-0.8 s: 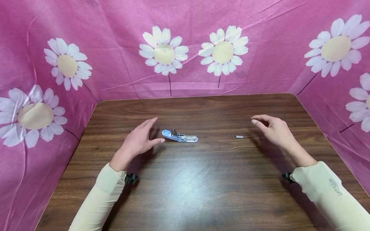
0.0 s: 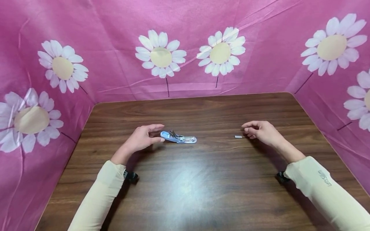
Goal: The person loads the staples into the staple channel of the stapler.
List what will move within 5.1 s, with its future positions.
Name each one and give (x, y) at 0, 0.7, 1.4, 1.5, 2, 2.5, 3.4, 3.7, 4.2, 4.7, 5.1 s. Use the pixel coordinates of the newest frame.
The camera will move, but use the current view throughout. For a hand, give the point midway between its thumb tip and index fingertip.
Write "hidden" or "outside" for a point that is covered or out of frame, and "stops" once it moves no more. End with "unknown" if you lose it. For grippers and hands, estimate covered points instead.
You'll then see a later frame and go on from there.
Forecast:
silver strip of staples: (238, 137) (238, 137) (240, 137) (240, 138) (239, 137) (239, 138) (237, 131) (233, 131) (226, 131) (217, 132) (209, 133)
left hand: (167, 134) (172, 137) (173, 138) stops
right hand: (249, 129) (248, 133) (248, 137) (247, 137) (247, 138) (247, 138) (244, 132) (240, 132) (233, 132) (223, 133) (216, 134)

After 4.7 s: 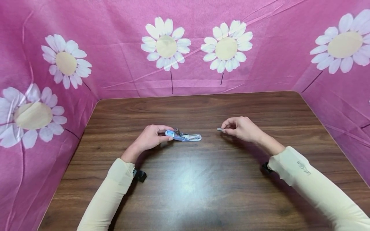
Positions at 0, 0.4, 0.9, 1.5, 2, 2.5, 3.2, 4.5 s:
silver strip of staples: (220, 130) (213, 130) (205, 132) (200, 134) (198, 135) stops
right hand: (227, 131) (219, 132) (211, 134) (206, 135) stops

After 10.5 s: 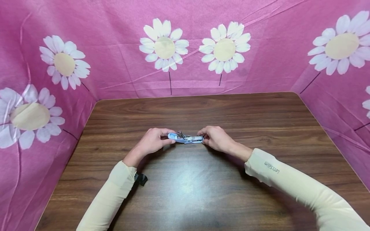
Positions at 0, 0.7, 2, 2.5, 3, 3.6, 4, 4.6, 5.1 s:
small light blue stapler: (186, 139) (187, 138) (191, 138) (191, 137) (191, 137) (192, 137) stops
left hand: (179, 138) (180, 137) (192, 134) (190, 135) (189, 135) (193, 136) (195, 136) stops

